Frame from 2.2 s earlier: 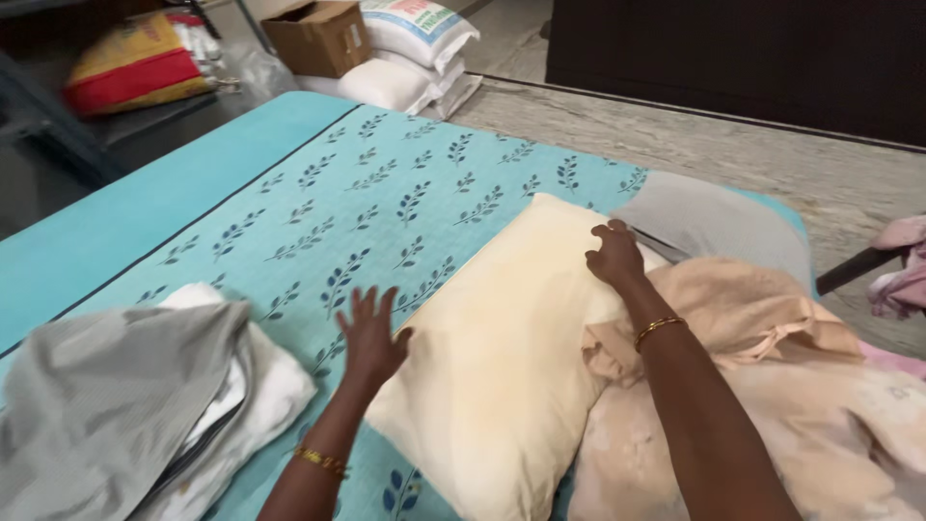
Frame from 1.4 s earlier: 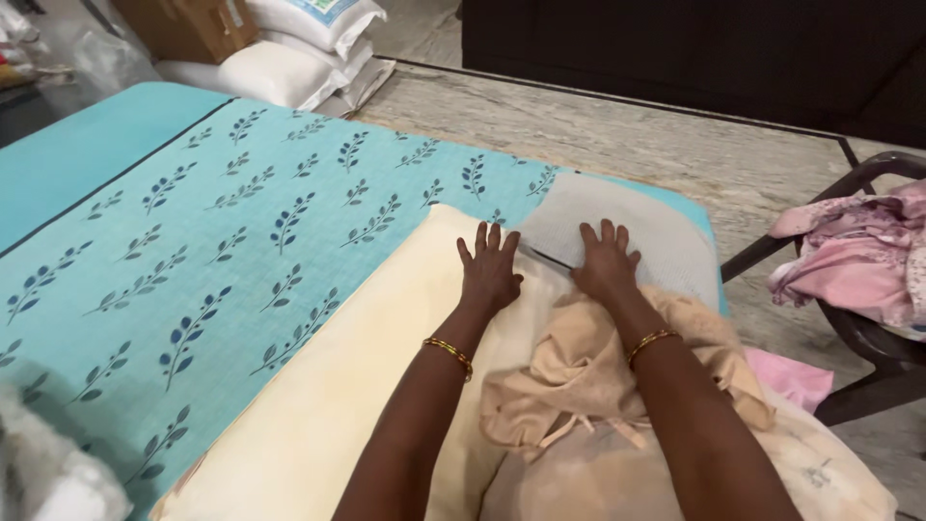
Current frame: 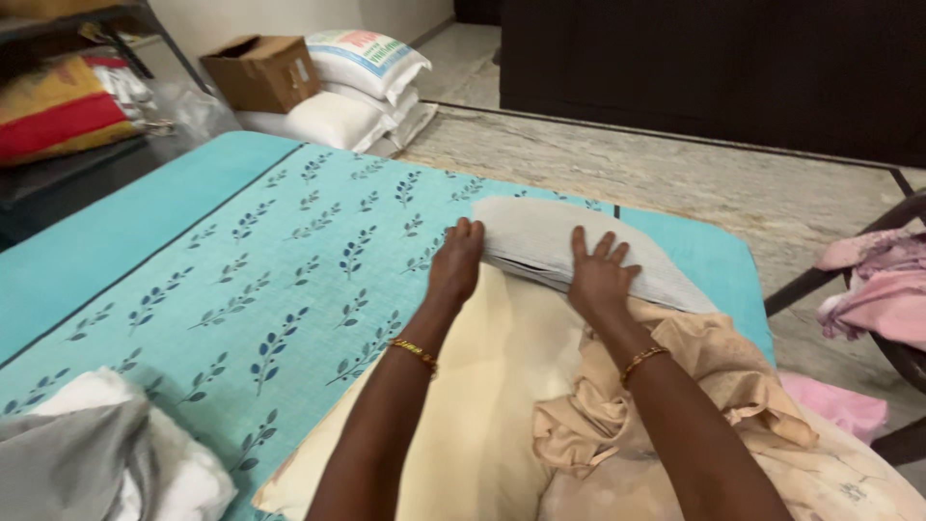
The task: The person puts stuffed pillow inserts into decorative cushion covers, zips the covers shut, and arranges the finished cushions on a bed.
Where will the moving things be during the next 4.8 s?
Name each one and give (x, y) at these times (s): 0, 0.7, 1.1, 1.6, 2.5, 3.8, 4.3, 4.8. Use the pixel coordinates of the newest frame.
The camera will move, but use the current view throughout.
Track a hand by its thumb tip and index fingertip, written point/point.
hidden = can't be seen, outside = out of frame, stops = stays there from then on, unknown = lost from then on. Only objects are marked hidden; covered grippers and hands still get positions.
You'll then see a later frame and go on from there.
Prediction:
grey zippered cushion cover: (572, 243) (371, 375) (324, 511) outside outside outside outside outside
left hand: (469, 250)/(474, 236) (228, 442)/(236, 423) outside outside outside (499, 471)/(484, 459) (485, 455)/(488, 445) (487, 463)/(484, 455)
right hand: (588, 277)/(581, 226) (416, 363)/(373, 328) (409, 456)/(367, 418) outside (520, 429)/(535, 423) (512, 452)/(507, 436) (508, 460)/(499, 443) (511, 462)/(510, 445)

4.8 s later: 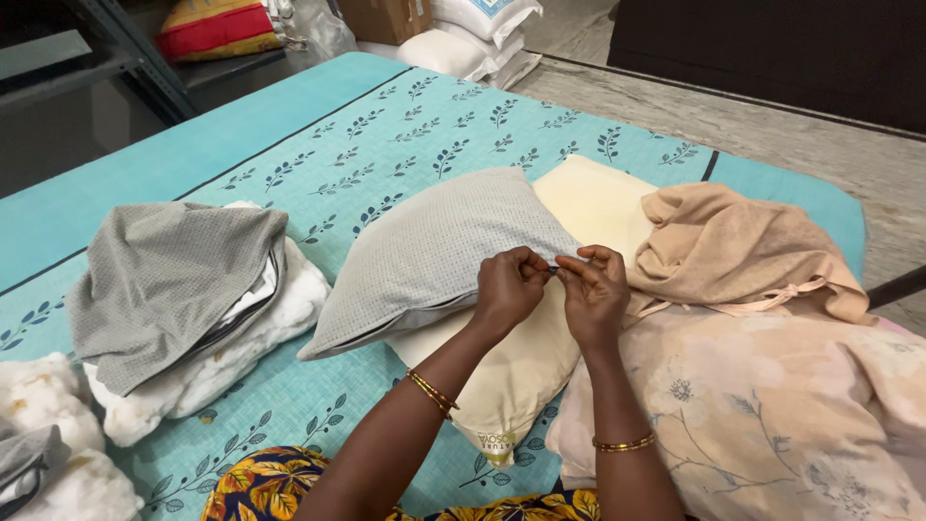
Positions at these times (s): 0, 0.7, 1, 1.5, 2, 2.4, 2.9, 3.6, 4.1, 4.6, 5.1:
left hand: (542, 271)/(541, 268) (546, 282)/(544, 284) (552, 286)/(553, 288) (536, 289)/(537, 292) (534, 289)/(531, 292) (522, 293)/(520, 295) (490, 300)/(489, 301) (478, 305)/(479, 303) (484, 308)/(483, 308) (476, 310)/(475, 311) (413, 323)/(411, 325)
right hand: (560, 272)/(562, 258) (586, 263)/(591, 271) (574, 267)/(579, 280) (579, 263)/(586, 274) (550, 273)/(554, 291) (554, 271)/(558, 287) (564, 270)/(568, 288) (590, 271)/(587, 285) (519, 302)/(508, 286) (524, 300)/(512, 288) (536, 296)/(525, 282)

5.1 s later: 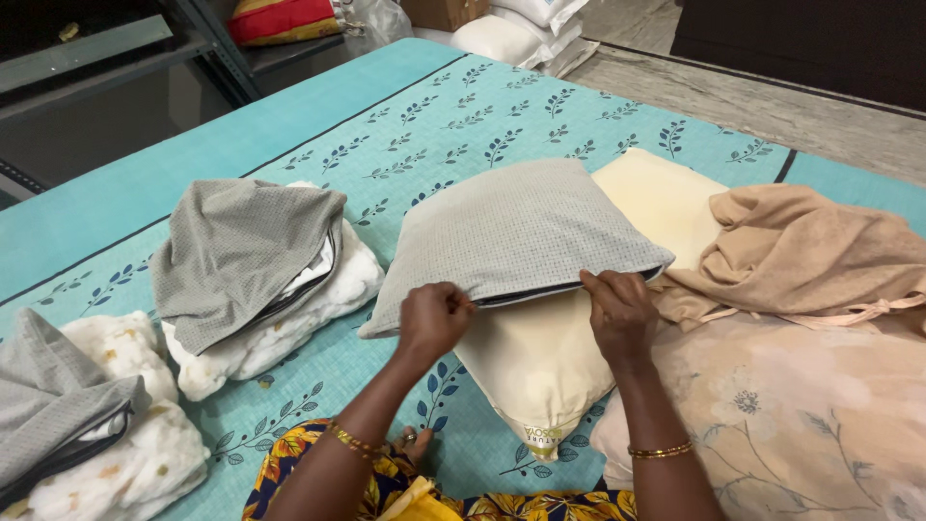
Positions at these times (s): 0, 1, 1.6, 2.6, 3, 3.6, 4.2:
left hand: (467, 307)/(464, 308) (456, 314)/(458, 314) (399, 316)/(400, 313) (389, 319)/(394, 316) (368, 323)/(374, 323) (384, 337)/(381, 338) (390, 312)/(397, 300)
right hand: (594, 288)/(584, 274) (539, 306)/(531, 297) (560, 298)/(547, 291) (473, 329)/(466, 323) (471, 333)/(465, 329) (475, 347)/(469, 341) (444, 331)/(438, 307)

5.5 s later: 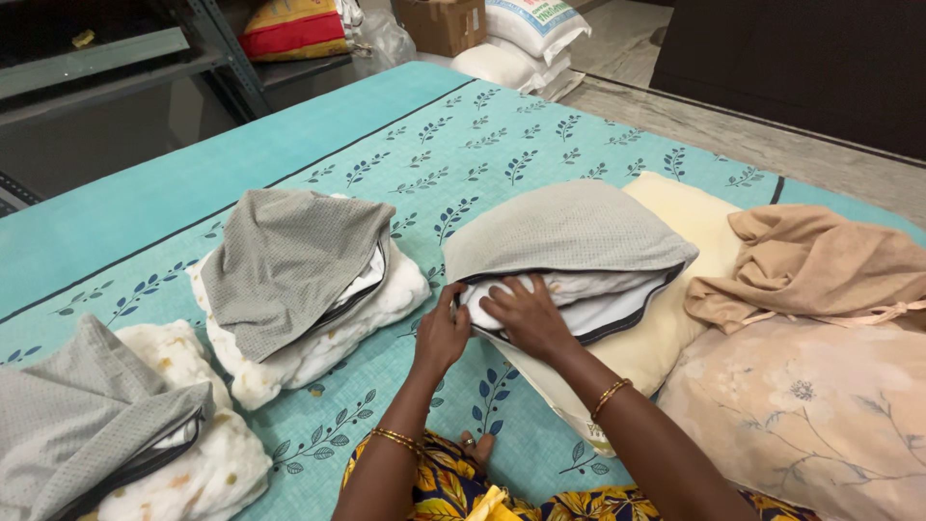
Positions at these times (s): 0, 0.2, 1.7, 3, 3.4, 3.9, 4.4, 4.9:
white fluffy gold-spotted cushion: (543, 294) (541, 297) (550, 294) (544, 302) (547, 298) (554, 295) (560, 299) (564, 296)
left hand: (463, 309)/(461, 288) (455, 316)/(467, 296) (541, 346)/(520, 264) (550, 354)/(532, 263) (527, 312)/(536, 266) (517, 311)/(526, 282) (531, 326)/(538, 268) (538, 313)/(544, 271)
right hand: (503, 314)/(485, 303) (522, 315)/(498, 297) (554, 322)/(552, 269) (570, 301)/(550, 272) (571, 323)/(571, 269) (627, 310)/(622, 260) (618, 315)/(636, 272) (620, 313)/(625, 263)

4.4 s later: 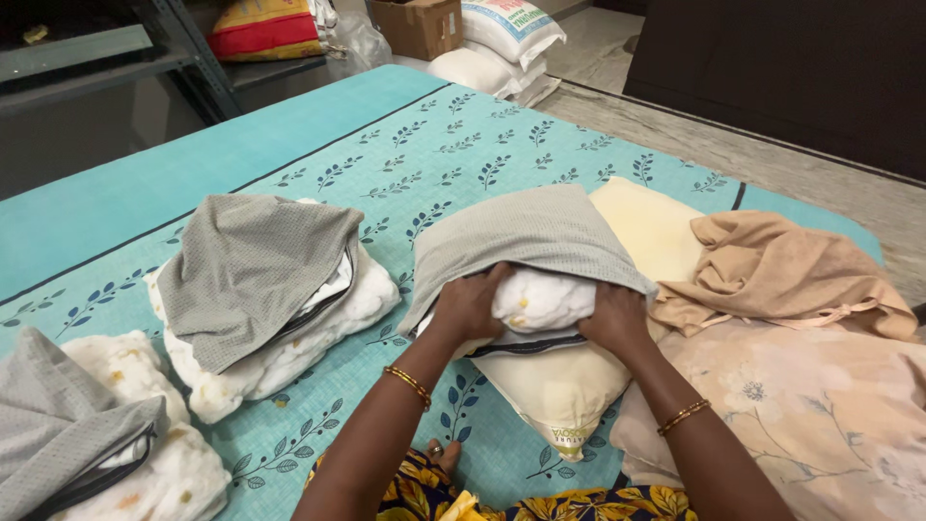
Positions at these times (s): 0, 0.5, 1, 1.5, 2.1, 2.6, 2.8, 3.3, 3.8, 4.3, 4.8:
grey zippered cushion cover: (521, 236) (527, 237) (517, 238) (527, 227) (517, 224) (518, 219) (521, 219) (521, 215) (505, 219) (513, 232) (513, 228)
white fluffy gold-spotted cushion: (532, 301) (538, 298) (548, 305) (530, 292) (530, 297) (529, 308) (531, 308) (536, 304) (534, 308) (531, 317) (531, 323)
left hand: (500, 330)/(507, 272) (508, 316)/(514, 275) (513, 324)/(533, 288) (488, 302)/(512, 261) (486, 309)/(514, 262) (531, 278)/(523, 245) (530, 278)/(530, 247) (554, 264)/(527, 265) (539, 229)/(530, 235) (570, 277)/(561, 261) (564, 268)/(545, 264)
right hand: (586, 318)/(604, 275) (588, 316)/(593, 266) (614, 290)/(605, 277) (599, 305)/(602, 275) (607, 294)/(601, 269) (639, 269)/(618, 260) (612, 264)/(609, 263) (574, 291)/(605, 265) (554, 322)/(570, 276) (602, 284)/(593, 290) (555, 305)/(588, 284)

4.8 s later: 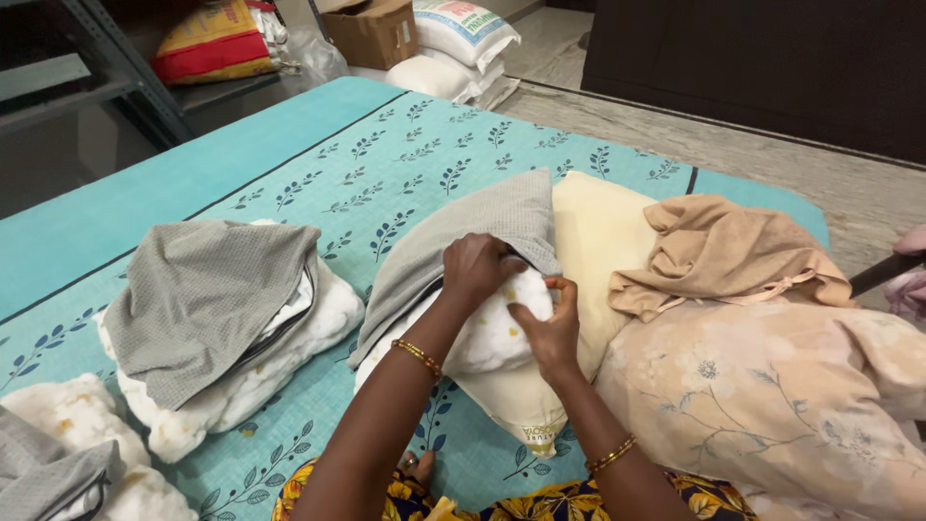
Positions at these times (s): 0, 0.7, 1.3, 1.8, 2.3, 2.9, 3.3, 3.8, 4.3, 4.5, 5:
white fluffy gold-spotted cushion: (492, 326) (500, 336) (494, 332) (505, 321) (502, 315) (512, 307) (507, 303) (506, 303) (517, 305) (520, 307) (528, 300)
left hand: (519, 267)/(501, 265) (537, 265)/(535, 265) (524, 257)/(523, 251) (500, 276)/(500, 260) (464, 279)/(474, 273) (457, 286)/(478, 253) (455, 280)/(479, 246) (453, 291)/(477, 267) (435, 293)/(453, 271) (437, 300)/(463, 269) (440, 330)/(460, 297)
right hand: (512, 305)/(544, 281) (513, 332)/(536, 288) (527, 326)/(544, 282) (503, 332)/(522, 314) (516, 313)/(544, 296) (557, 295)/(584, 275) (496, 384)/(482, 305) (517, 322)/(489, 301) (556, 322)/(536, 292) (546, 344)/(520, 302) (493, 354)/(470, 340)

